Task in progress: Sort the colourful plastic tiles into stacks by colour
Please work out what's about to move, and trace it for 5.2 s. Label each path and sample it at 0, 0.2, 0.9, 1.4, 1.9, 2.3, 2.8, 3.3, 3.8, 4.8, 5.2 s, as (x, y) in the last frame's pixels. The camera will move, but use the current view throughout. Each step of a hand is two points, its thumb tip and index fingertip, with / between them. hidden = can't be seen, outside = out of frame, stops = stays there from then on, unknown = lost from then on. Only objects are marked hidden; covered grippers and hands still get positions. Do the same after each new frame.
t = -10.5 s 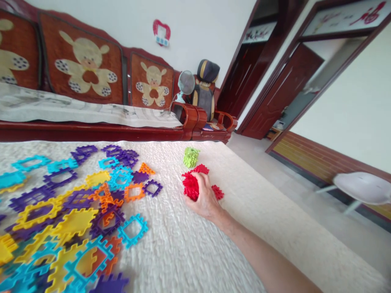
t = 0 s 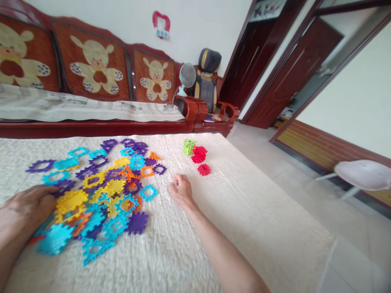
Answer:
solid purple square tile: (137, 223) (137, 223) (137, 223) (137, 223) (137, 223) (137, 223) (137, 223) (137, 223) (139, 223) (173, 182) (173, 181)
right hand: (173, 184)/(172, 177) (173, 185)/(170, 179) (174, 181)/(170, 179) (170, 184)/(164, 183) (170, 183)/(164, 182) (170, 183)/(165, 182) (170, 184)/(165, 182) (169, 183)/(165, 182) (134, 227)/(139, 216) (171, 183)/(170, 177) (172, 187)/(172, 176)

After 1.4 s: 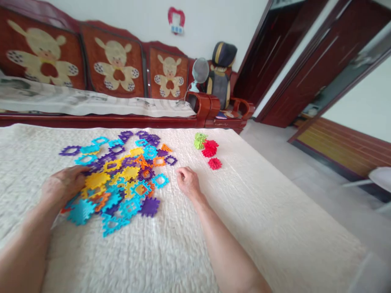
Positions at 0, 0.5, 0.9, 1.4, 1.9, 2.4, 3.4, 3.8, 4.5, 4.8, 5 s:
solid purple square tile: (150, 207) (150, 207) (150, 207) (150, 207) (150, 207) (150, 206) (183, 173) stops
right hand: (180, 175)/(174, 173) (180, 174)/(175, 173) (180, 174)/(175, 173) (180, 174)/(175, 173) (179, 174)/(175, 172) (146, 210)/(151, 200) (181, 174)/(180, 169) (182, 179)/(182, 168) stops

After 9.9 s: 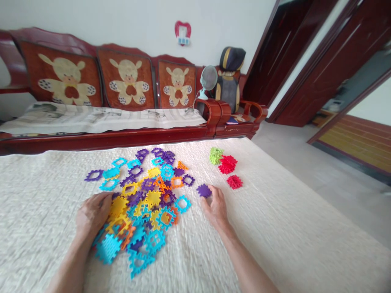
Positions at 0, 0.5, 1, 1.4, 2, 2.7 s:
solid purple square tile: (204, 190) (199, 161) stops
hollow purple square tile: (188, 180) (188, 180) (188, 180) (188, 180) (192, 174) (195, 175)
right hand: (204, 197)/(207, 186) (200, 165)/(201, 158) (200, 165)/(203, 159) (198, 165)/(202, 158) (196, 177)/(191, 174) (194, 180)/(196, 170)

